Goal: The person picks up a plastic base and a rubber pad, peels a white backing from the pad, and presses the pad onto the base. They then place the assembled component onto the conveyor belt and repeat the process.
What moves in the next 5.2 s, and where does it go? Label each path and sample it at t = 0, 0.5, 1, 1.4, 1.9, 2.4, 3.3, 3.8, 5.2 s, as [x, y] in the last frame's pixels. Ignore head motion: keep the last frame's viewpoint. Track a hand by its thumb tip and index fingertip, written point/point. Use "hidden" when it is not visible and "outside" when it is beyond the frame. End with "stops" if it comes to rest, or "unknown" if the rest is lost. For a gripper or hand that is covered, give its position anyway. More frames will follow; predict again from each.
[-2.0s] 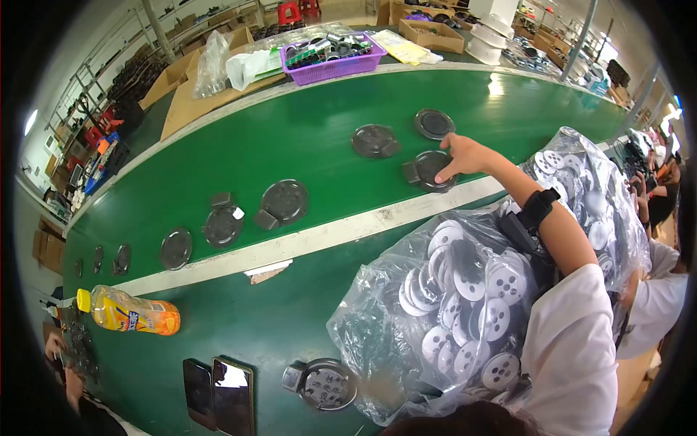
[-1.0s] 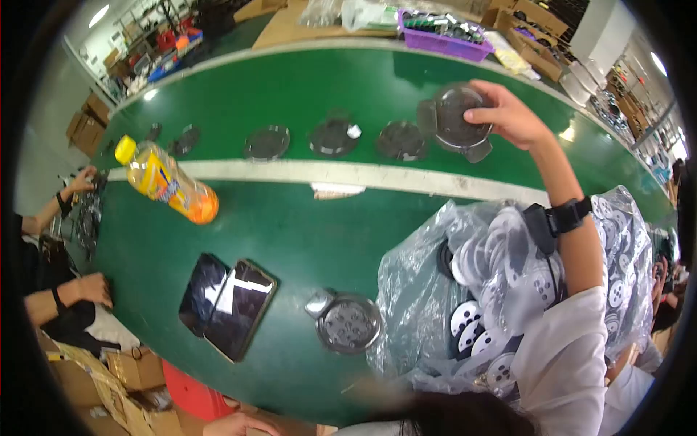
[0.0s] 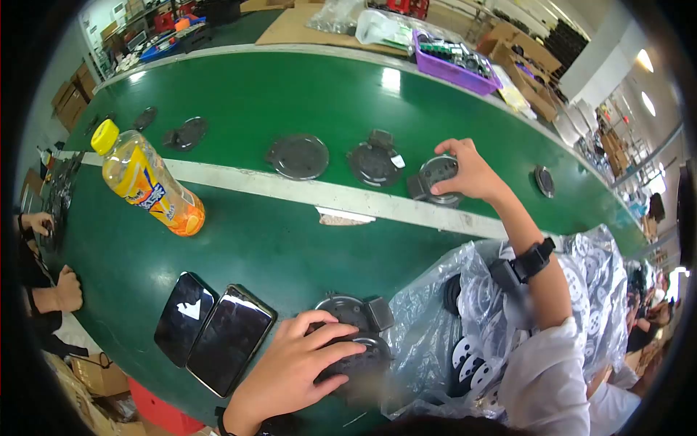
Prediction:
smoky translucent plastic base: [359, 360] [366, 355] [349, 359] [353, 357] [348, 373] [341, 379] [342, 382] [348, 379] [425, 350]
smoky translucent plastic base: [442, 180] [348, 258] stops
smoky translucent plastic base: [298, 157] [298, 157] [324, 163] [308, 287] stops
small white paper scrap: [397, 161] [397, 161] [397, 161] [397, 161] [397, 161] [465, 175] hidden hidden hidden
left hand: [345, 381]/[363, 352] [343, 386]/[357, 355] [336, 382]/[333, 364] [333, 380]/[327, 363] [349, 410]/[366, 393] [354, 402]/[375, 387] [353, 400]/[371, 384] [354, 407]/[378, 389] [444, 344]/[443, 331]
right hand: [438, 188]/[440, 153] [414, 219]/[401, 170] [317, 177]/[320, 132] [301, 239]/[299, 201] [493, 244]/[485, 232] [464, 177]/[468, 173] unknown

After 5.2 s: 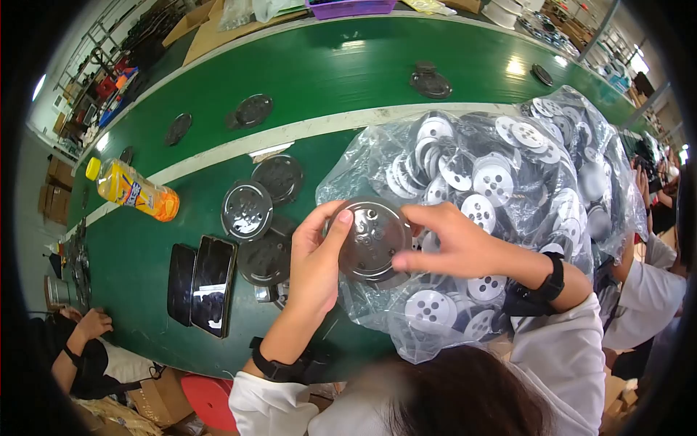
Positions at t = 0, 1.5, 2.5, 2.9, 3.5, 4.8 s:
smoky translucent plastic base: [370, 240] [343, 227] [367, 239] [376, 243] stops
black round rubber pad: hidden hidden [415, 236] [408, 245] [401, 255] [409, 274]
white backing paper with holes: hidden hidden [416, 228] [400, 245] hidden [412, 273]
left hand: [349, 212]/[352, 203] [324, 223]/[313, 204] [400, 276]/[378, 249] [410, 274]/[406, 253] [423, 292]/[403, 254] [402, 295]/[403, 288]
right hand: [399, 264]/[400, 238] [435, 243]/[420, 231] [439, 209]/[432, 197] [423, 232]/[426, 213] [424, 259]/[417, 244] [417, 298]/[415, 281]

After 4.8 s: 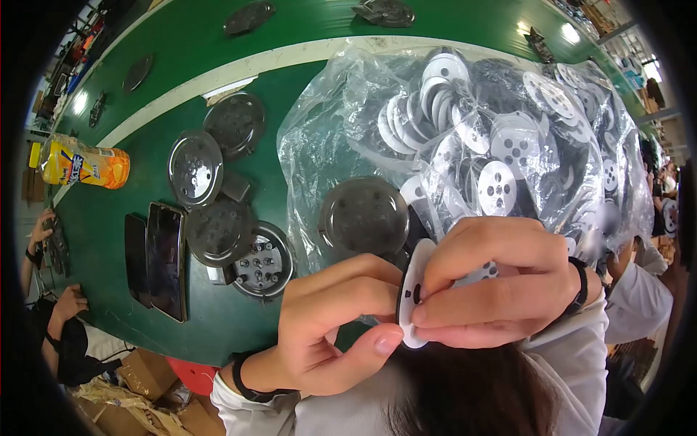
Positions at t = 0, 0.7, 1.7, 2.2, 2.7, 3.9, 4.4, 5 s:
black round rubber pad: [412, 292] [383, 252] [394, 249] [393, 255] [396, 263] [390, 250] [378, 251] [375, 237]
white backing paper with holes: [416, 292] [381, 252] [397, 238] [394, 246] [388, 259] [375, 250] [369, 250] [426, 211]
left hand: [399, 329]/[400, 311] [405, 301]/[400, 288] [413, 298]/[413, 283] [418, 299]/[404, 294] [426, 293]/[416, 269] [281, 173]/[275, 156] [242, 173]/[236, 155] [254, 170]/[244, 143]
right hand: [419, 325]/[423, 313] [422, 292]/[428, 283] [428, 289]/[437, 281] [427, 295]/[442, 289] [433, 307]/[448, 294] [428, 297]/[432, 286] [424, 303]/[443, 292] [472, 209]/[474, 198]

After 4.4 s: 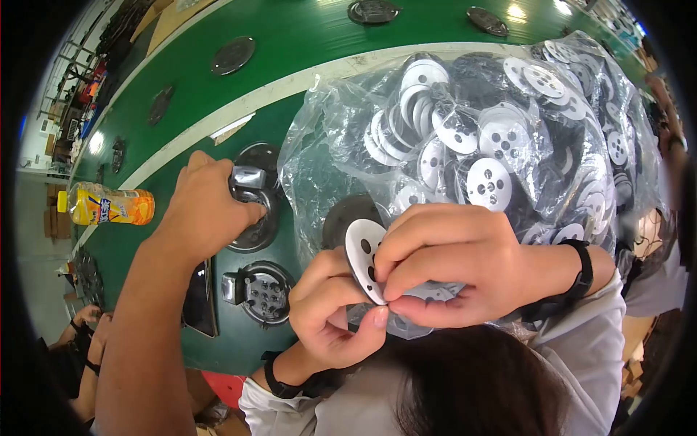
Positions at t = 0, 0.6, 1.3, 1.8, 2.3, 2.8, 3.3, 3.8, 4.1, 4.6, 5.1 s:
smoky translucent plastic base: [266, 292] [266, 292] [266, 292] [266, 292] [266, 292] [266, 292] [266, 292] [266, 292] [266, 292] [240, 318] [248, 258]
black round rubber pad: [367, 261] [373, 247] [418, 276] [450, 413] [439, 393] [350, 315] [342, 310] [402, 337] [378, 324] [371, 54] [386, 141]
white backing paper with holes: [369, 259] [408, 219] [445, 165] [344, 209] [258, 155] [259, 145] stops
left hand: [250, 203]/[243, 188] [259, 200]/[247, 178] [231, 240]/[223, 238] [408, 412]/[395, 418] [399, 401]/[385, 405] [335, 333]/[326, 338] [314, 332]/[313, 340] [362, 336]/[354, 338] [252, 316]/[219, 297] [222, 305]/[213, 293] [228, 254]/[188, 216]
right hand: [401, 305]/[413, 294] [435, 215]/[434, 205] [441, 128]/[440, 124] [255, 232]/[301, 201] [262, 161]/[254, 143] [364, 261]/[334, 262] [372, 276]/[344, 275] [382, 326]/[366, 318] [375, 298]/[360, 281] [388, 37]/[364, 47] [463, 116]/[428, 97]

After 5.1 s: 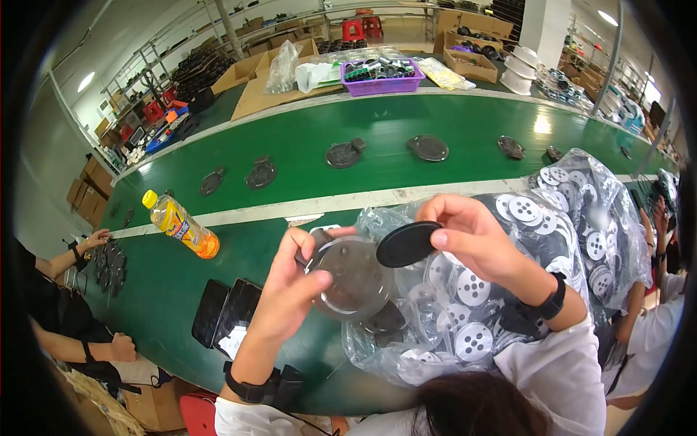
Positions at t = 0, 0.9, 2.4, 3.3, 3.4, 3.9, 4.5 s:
smoky translucent plastic base: [348, 278] [375, 289] [361, 282] [385, 278] [384, 273] [389, 277] [409, 301]
black round rubber pad: [409, 244] [391, 299] [421, 264] [393, 291] [399, 286] [390, 288] [392, 303]
left hand: [333, 278]/[316, 256] [355, 294]/[362, 257] [331, 292]/[334, 243] [355, 296]/[362, 269] [351, 288]/[358, 264] [350, 292]/[356, 264] [364, 326]/[378, 298]
right hand: [432, 238]/[426, 231] [410, 300]/[404, 294] [425, 254]/[412, 234] [405, 284]/[406, 257] [408, 280]/[410, 251] [406, 282]/[412, 268] [415, 309]/[404, 303]

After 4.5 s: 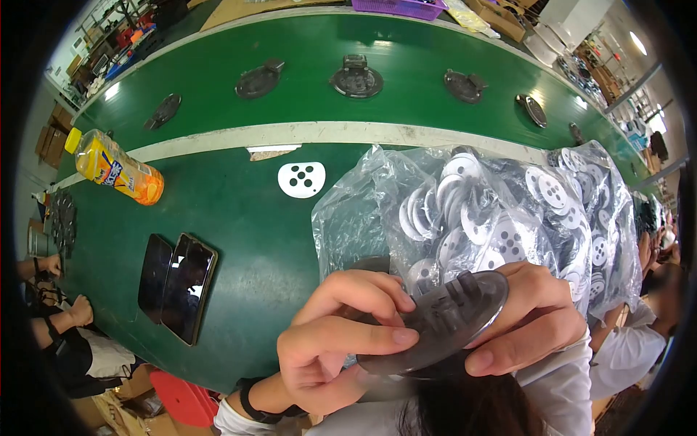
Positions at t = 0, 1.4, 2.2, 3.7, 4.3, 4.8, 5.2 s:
smoky translucent plastic base: [441, 318] [426, 319] [400, 299] [396, 282] [403, 268] [409, 51] [359, 24]
black round rubber pad: [441, 354] [423, 334] [414, 311] [404, 287] [402, 275] [406, 52] [359, 23]
left hand: [375, 364]/[417, 343] [411, 369]/[383, 346] [383, 335]/[357, 325] [361, 282]/[345, 286] [390, 306]/[375, 255] [305, 242]/[319, 223] [330, 235]/[338, 230]
right hand: [477, 364]/[469, 365] [436, 351]/[453, 349] [413, 318]/[471, 295] [399, 291]/[444, 243] [409, 278]/[405, 245] [416, 64]/[416, 55] [394, 64]/[411, 44]

